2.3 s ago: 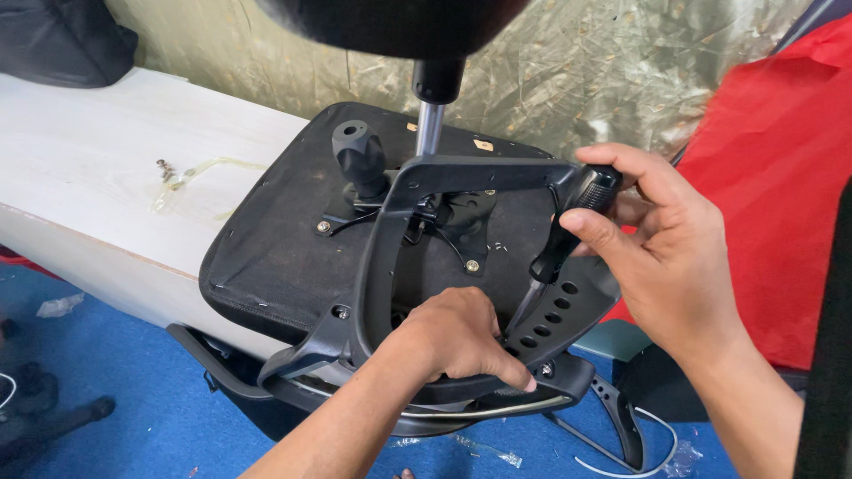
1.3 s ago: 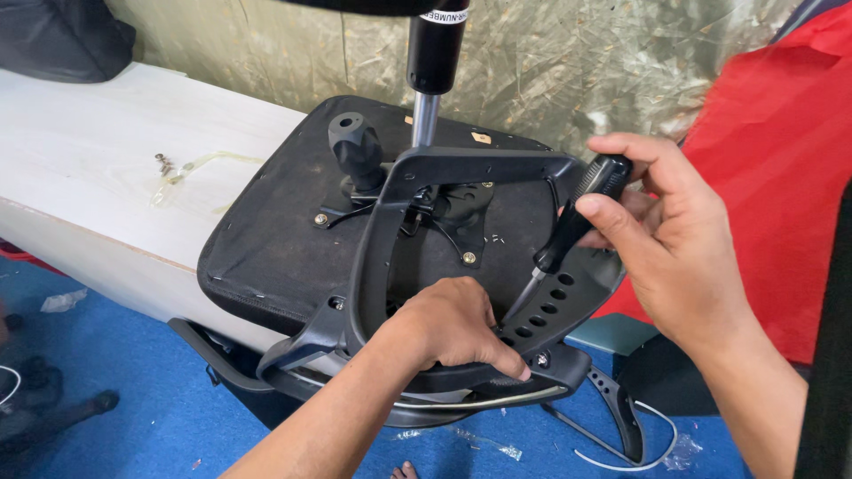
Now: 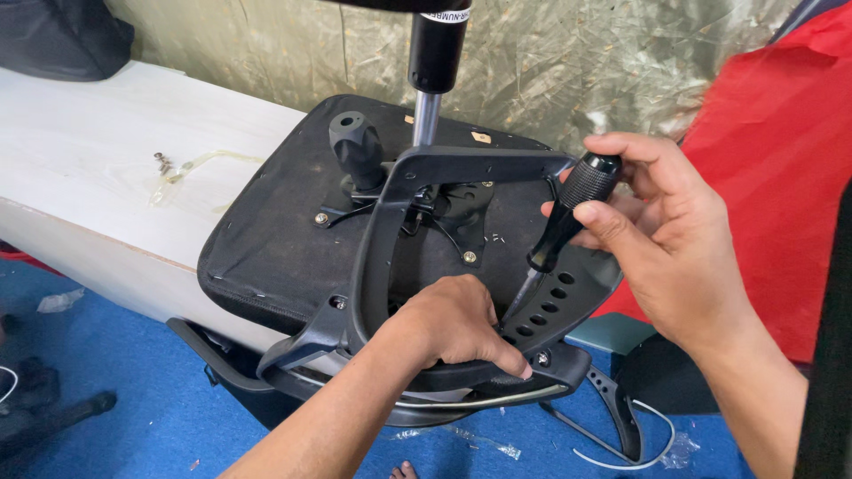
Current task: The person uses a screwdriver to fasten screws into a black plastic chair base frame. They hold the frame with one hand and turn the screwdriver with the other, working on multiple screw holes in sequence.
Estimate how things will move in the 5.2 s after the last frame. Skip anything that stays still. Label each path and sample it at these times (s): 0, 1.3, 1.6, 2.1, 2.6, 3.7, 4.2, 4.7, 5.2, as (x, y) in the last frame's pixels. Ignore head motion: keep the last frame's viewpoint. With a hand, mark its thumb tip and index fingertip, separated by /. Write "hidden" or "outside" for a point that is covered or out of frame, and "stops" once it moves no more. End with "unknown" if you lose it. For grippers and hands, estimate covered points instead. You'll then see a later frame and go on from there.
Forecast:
black-handled screwdriver: (560, 228) (566, 229) (556, 228) (554, 228) (556, 228) (562, 225) (566, 227) (572, 227) (605, 242)
right hand: (584, 208)/(586, 146) (579, 220)/(603, 145) (575, 224)/(591, 140) (571, 222)/(590, 138) (565, 224)/(589, 136) (567, 223)/(598, 136) (571, 229)/(606, 140) (577, 227)/(615, 141) (619, 236)/(663, 171)

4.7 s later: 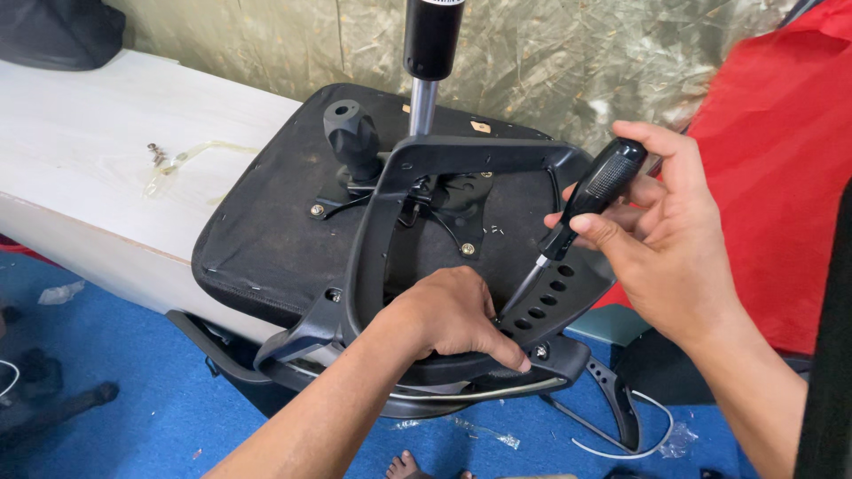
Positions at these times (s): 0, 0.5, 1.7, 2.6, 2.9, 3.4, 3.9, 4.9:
black-handled screwdriver: (574, 218) (607, 234) (621, 239) (597, 232) (585, 219) (579, 213) (578, 218) (583, 224)
black plastic loop frame with holes: (477, 156) (479, 153) (488, 156) (490, 164) (485, 175) (482, 183) (483, 181) (491, 185)
left hand: (516, 372)/(475, 341) (513, 370)/(486, 331) (535, 358)/(506, 318) (519, 321)/(484, 283) (491, 232)/(491, 226) (503, 241)/(503, 219) (508, 225)/(510, 222) (532, 294)/(535, 288)
right hand: (579, 219)/(619, 129) (622, 228)/(667, 161) (641, 249)/(635, 246) (624, 239)/(602, 238) (617, 231)/(602, 227) (606, 225)/(591, 226) (607, 234)/(596, 227) (610, 237)/(599, 232)

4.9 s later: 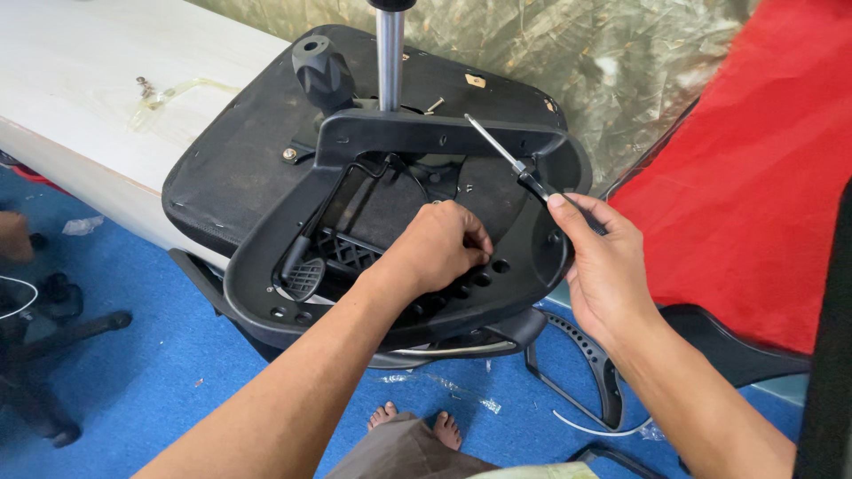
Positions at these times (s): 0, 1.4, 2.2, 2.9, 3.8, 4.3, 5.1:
black-handled screwdriver: (535, 185) (525, 176) (521, 188) (582, 165) (526, 166) (497, 163) (487, 166)
black plastic loop frame with holes: (438, 136) (425, 131) (421, 138) (409, 124) stops
left hand: (479, 258)/(485, 252) (474, 264)/(474, 258) (483, 318)/(472, 284) (462, 321)/(466, 265) (470, 320)/(470, 273) stops
right hand: (559, 201)/(554, 196) (546, 197)/(544, 192) (547, 202)/(539, 203) (597, 160)/(653, 125) (533, 166)/(573, 65) (509, 166)/(524, 61) (508, 141)/(504, 70)

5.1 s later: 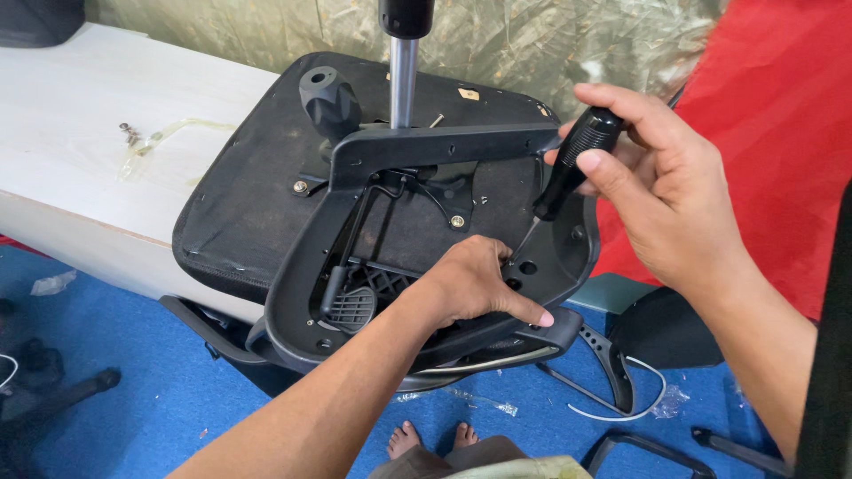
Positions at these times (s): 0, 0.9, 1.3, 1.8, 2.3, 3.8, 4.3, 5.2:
right hand: (586, 155)/(578, 91) (590, 156)/(580, 102) (602, 154)/(574, 110) (577, 151)/(557, 113) (609, 143)/(574, 111) (590, 151)/(570, 112) (622, 145)/(585, 107) (599, 146)/(575, 107)

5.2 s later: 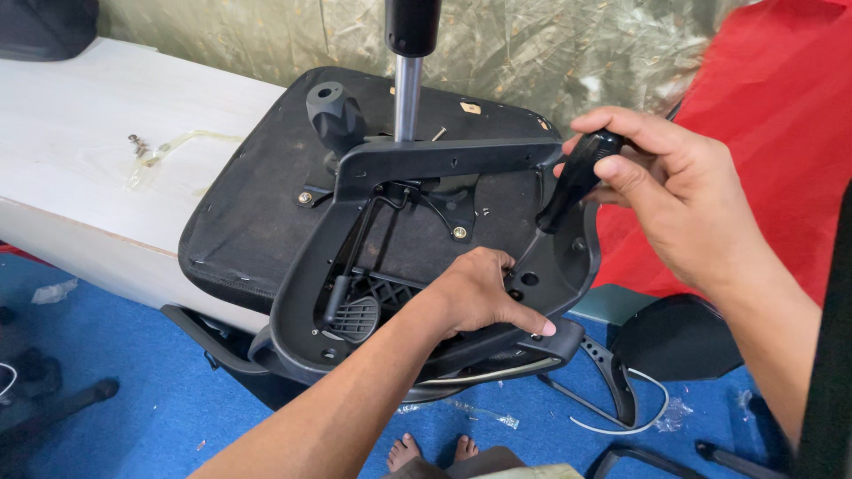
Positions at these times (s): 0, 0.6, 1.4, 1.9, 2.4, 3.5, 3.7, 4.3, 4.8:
black-handled screwdriver: (564, 197) (562, 197) (587, 204) (573, 196) (575, 194) (578, 199) (573, 200) (555, 202) (602, 196)
left hand: (542, 338)/(509, 277) (543, 338)/(522, 294) (542, 335)/(514, 286) (543, 337)/(516, 288) (543, 337)/(521, 291) (542, 337)/(517, 286) (541, 338)/(515, 286) (543, 339)/(513, 285) (541, 336)/(505, 280)
right hand: (599, 159)/(575, 122) (583, 185)/(575, 123) (574, 184)/(605, 158) (596, 178)/(589, 122) (602, 172)/(588, 104) (587, 180)/(588, 131) (595, 187)/(588, 127) (570, 189)/(560, 146) (628, 168)/(635, 132)

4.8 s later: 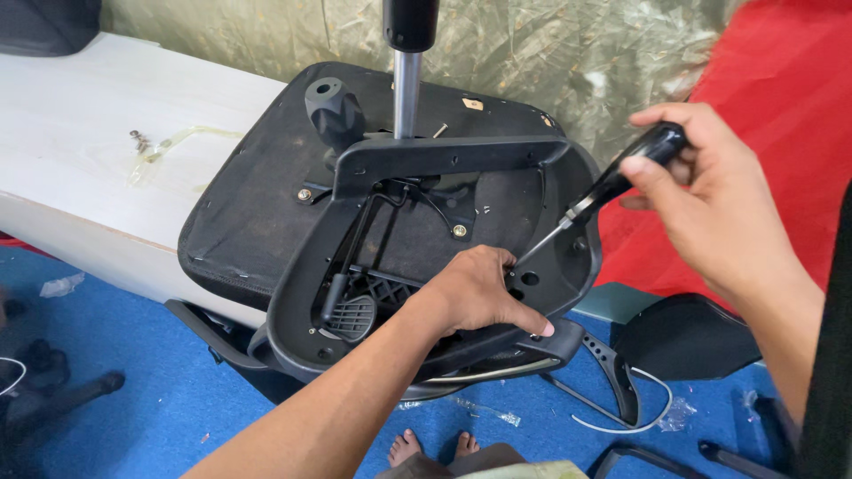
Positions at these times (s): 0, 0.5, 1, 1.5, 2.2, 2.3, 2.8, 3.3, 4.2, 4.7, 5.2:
black-handled screwdriver: (602, 193) (632, 205) (636, 221) (625, 240) (622, 242) (625, 238) (624, 239) (629, 237) (629, 238) (630, 238) (632, 227)
black plastic loop frame with holes: (449, 156) (457, 160) (458, 163) (478, 172) (477, 168) (476, 167) (474, 166) (477, 168) (477, 171) (478, 167) (460, 173)
left hand: (540, 334)/(506, 278) (526, 347)/(505, 291) (513, 353)/(499, 290) (500, 366)/(492, 293) (500, 215)/(500, 207) (494, 210)/(498, 208) (489, 212)/(490, 207) (540, 237)/(537, 236) (538, 237)/(531, 241) (603, 257)/(565, 267) (587, 277)/(562, 278)
right hand: (629, 164)/(636, 127) (663, 223)/(657, 213) (609, 210)/(598, 223) (592, 237)/(586, 236) (590, 236)/(580, 239) (589, 237)/(579, 240) (589, 237)/(575, 240) (590, 238)/(582, 239) (589, 237)/(580, 243) (595, 234)/(584, 236) (618, 228)/(604, 245)

